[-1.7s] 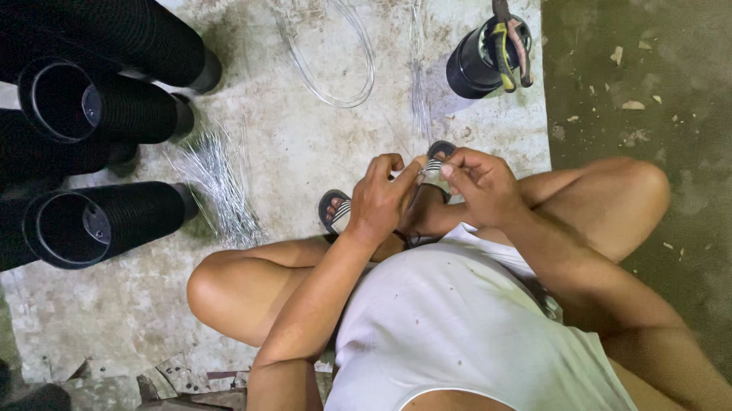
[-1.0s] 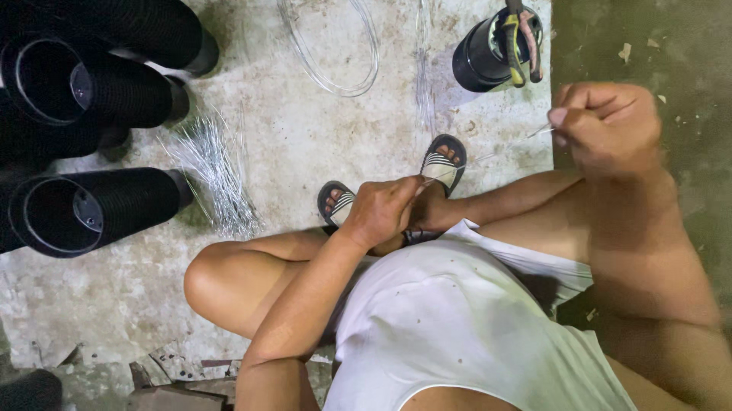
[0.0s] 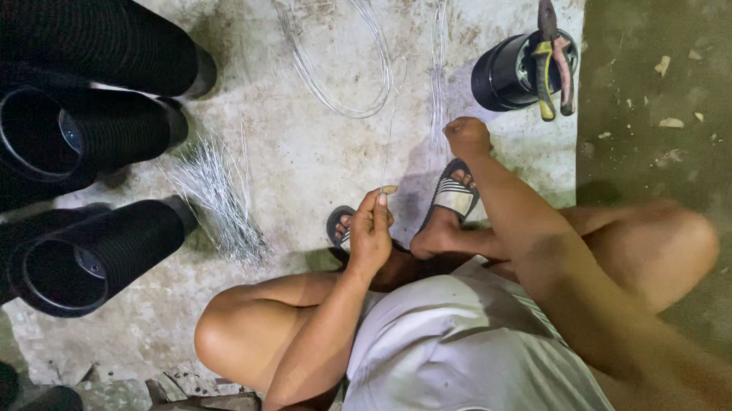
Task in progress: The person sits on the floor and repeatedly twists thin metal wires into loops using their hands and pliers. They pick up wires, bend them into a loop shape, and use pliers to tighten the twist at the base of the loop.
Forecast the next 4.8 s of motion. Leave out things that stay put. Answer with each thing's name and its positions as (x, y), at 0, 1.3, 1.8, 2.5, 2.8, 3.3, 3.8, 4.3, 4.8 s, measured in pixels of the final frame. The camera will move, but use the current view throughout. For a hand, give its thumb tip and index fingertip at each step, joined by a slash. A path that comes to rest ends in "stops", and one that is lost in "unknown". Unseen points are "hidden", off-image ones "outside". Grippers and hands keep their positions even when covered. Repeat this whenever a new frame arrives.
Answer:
thin metal wire loop: (389, 135) (390, 136) (385, 134) (352, 144) (343, 139) (345, 138) (372, 178) (370, 189) (370, 189)
straight thin metal wire: hidden (435, 86) (435, 86) (419, 147) (400, 156) (393, 157) (375, 191) (374, 201) (374, 201)
left hand: (383, 199)/(395, 190) (388, 195)/(398, 189) (388, 193)/(400, 187) (369, 203)/(383, 192) (364, 206)/(379, 195) (368, 203)/(382, 193) (372, 198)/(387, 184) (369, 195)/(384, 177) (368, 192)/(383, 175)
right hand: (445, 128)/(448, 128) (427, 128)/(437, 127) (438, 134)/(438, 137) (444, 205)/(439, 201) (443, 225)/(438, 219) (437, 228)/(433, 223) (392, 232)/(389, 229) (389, 235)/(388, 232) (389, 240)/(388, 236)

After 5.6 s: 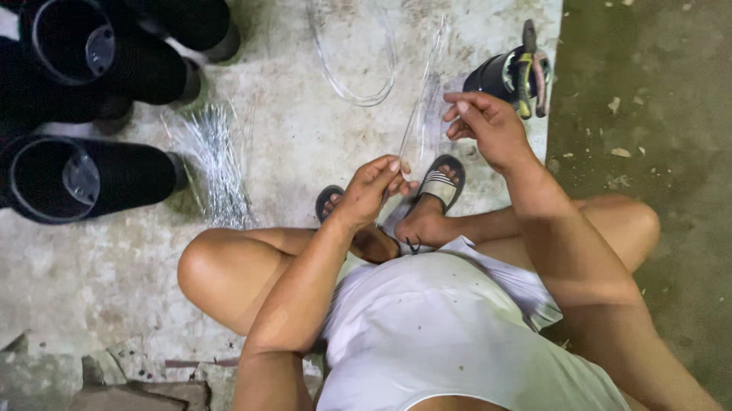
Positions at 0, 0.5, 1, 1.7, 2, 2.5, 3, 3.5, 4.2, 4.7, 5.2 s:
thin metal wire loop: (414, 116) (449, 128) (441, 144) (448, 151) (452, 155) (461, 161) (466, 176) (476, 184) (455, 164) (459, 172) (458, 171)
left hand: (396, 165)/(406, 174) (405, 178)/(413, 190) (439, 153)/(439, 155) (447, 156)/(450, 145) (446, 163)/(447, 163) (457, 174)/(459, 172) (460, 184)/(465, 194) (460, 194)/(475, 179) (448, 173)/(451, 169) (451, 181)/(454, 171) (450, 179)/(452, 171)
right hand: (462, 106)/(448, 99) (489, 81)/(479, 87) (463, 125)/(456, 128) (461, 142)/(455, 151) (483, 143)/(470, 140) (477, 153)/(473, 149) (473, 185)/(474, 174) (483, 187)/(487, 177) (487, 155)/(493, 144) (484, 167)/(488, 160) (470, 169)/(478, 165)

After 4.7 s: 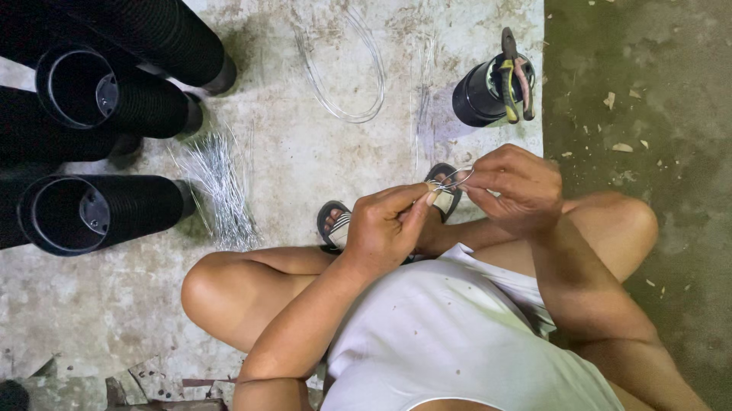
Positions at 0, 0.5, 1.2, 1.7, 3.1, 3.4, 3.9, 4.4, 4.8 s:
thin metal wire loop: (437, 187) (437, 186) (426, 183) (421, 193) (425, 184) (431, 195) (420, 182) (417, 185) (424, 209)
left hand: (429, 197)/(432, 187) (428, 195)/(431, 187) (421, 189)/(421, 176) (413, 202)/(419, 195) (416, 194)/(420, 182) (418, 209)/(426, 197) (401, 196)/(412, 178) (400, 197)/(411, 180) (416, 214)/(425, 207)
right hand: (463, 180)/(464, 174) (450, 183)/(455, 179) (430, 190)/(437, 192) (438, 195)/(434, 186) (444, 197)/(443, 190) (444, 185)/(442, 182) (436, 194)/(437, 197) (427, 204)/(435, 197) (424, 201)/(425, 205)

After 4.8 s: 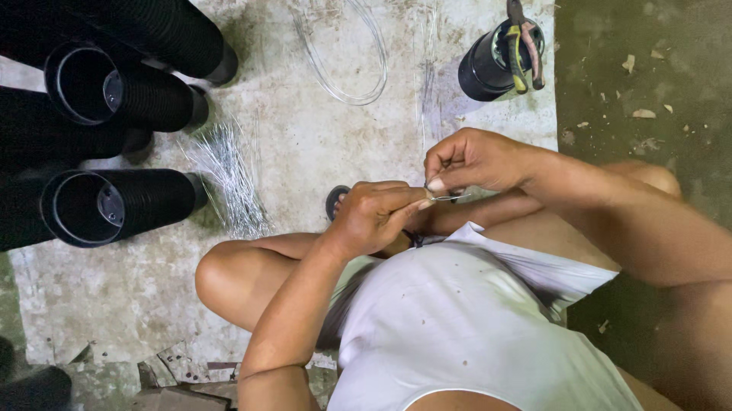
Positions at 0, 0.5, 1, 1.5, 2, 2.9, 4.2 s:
thin metal wire loop: (431, 196) (425, 186) (429, 191) (435, 194) (434, 187) (431, 196) (406, 197)
right hand: (432, 188)/(434, 192) (437, 189)/(438, 174) (440, 197)/(437, 184) (445, 205)/(438, 203) (441, 197)/(448, 179) (446, 191)/(448, 200) (451, 207)/(454, 212)

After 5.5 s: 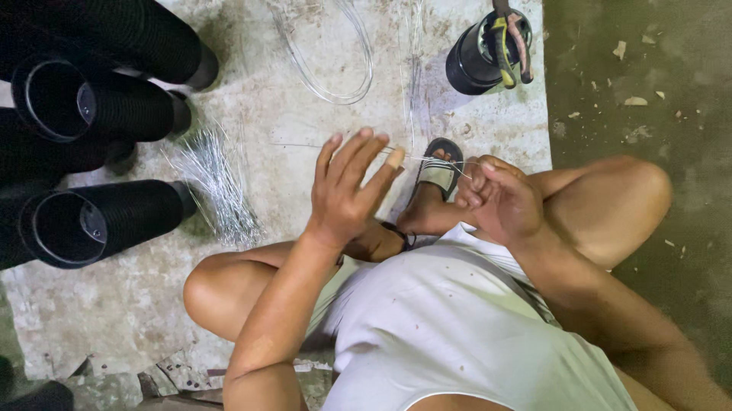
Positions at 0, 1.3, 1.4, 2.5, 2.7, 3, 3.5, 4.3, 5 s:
pliers with yellow and pink handles: (509, 37) (497, 25) (498, 24) (381, 194) (380, 195) (377, 197) (380, 196) (389, 193) (391, 184)
thin metal wire loop: (406, 158) (357, 88) (349, 97) (390, 112) (388, 111) (389, 112) (394, 106) (410, 107) (403, 99)
left hand: (387, 176)/(394, 158) (361, 151)/(357, 147) (350, 155)/(348, 151) (347, 179)/(350, 175) (348, 178)/(352, 175) (352, 175)/(357, 176) (360, 171)/(370, 174) (364, 174)/(379, 181) (360, 174)/(354, 153)
right hand: (489, 167)/(485, 186) (497, 76)/(523, 34) (503, 60)/(531, 31) (415, 212)/(405, 201) (414, 216)/(402, 194) (413, 214)/(400, 194) (413, 211)/(403, 190) (419, 205)/(409, 185) (423, 202)/(421, 190)

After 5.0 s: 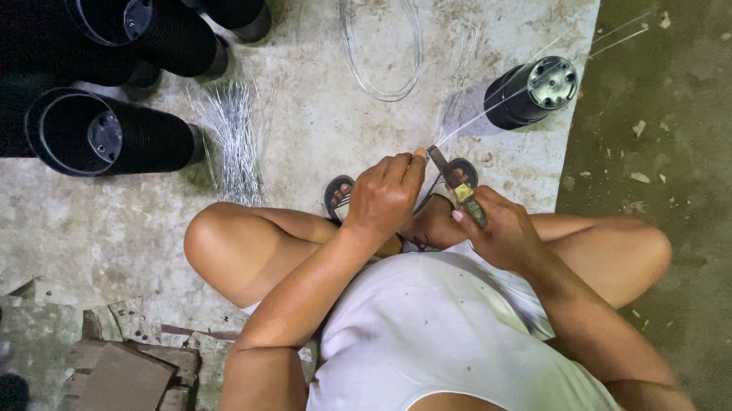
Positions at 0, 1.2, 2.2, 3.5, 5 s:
pliers with yellow and pink handles: (457, 187) (463, 193) (466, 196) (472, 192) (565, 94)
thin metal wire loop: (480, 115) (485, 110) (477, 110) (479, 125) (440, 129)
left hand: (417, 170)/(420, 149) (425, 169)/(426, 162) (425, 164)/(436, 172) (421, 167)/(435, 175) (409, 187)/(413, 184)
right hand: (459, 216)/(459, 204) (460, 225)/(454, 217) (460, 224)/(457, 215) (466, 221)/(462, 213) (413, 173)/(413, 177)

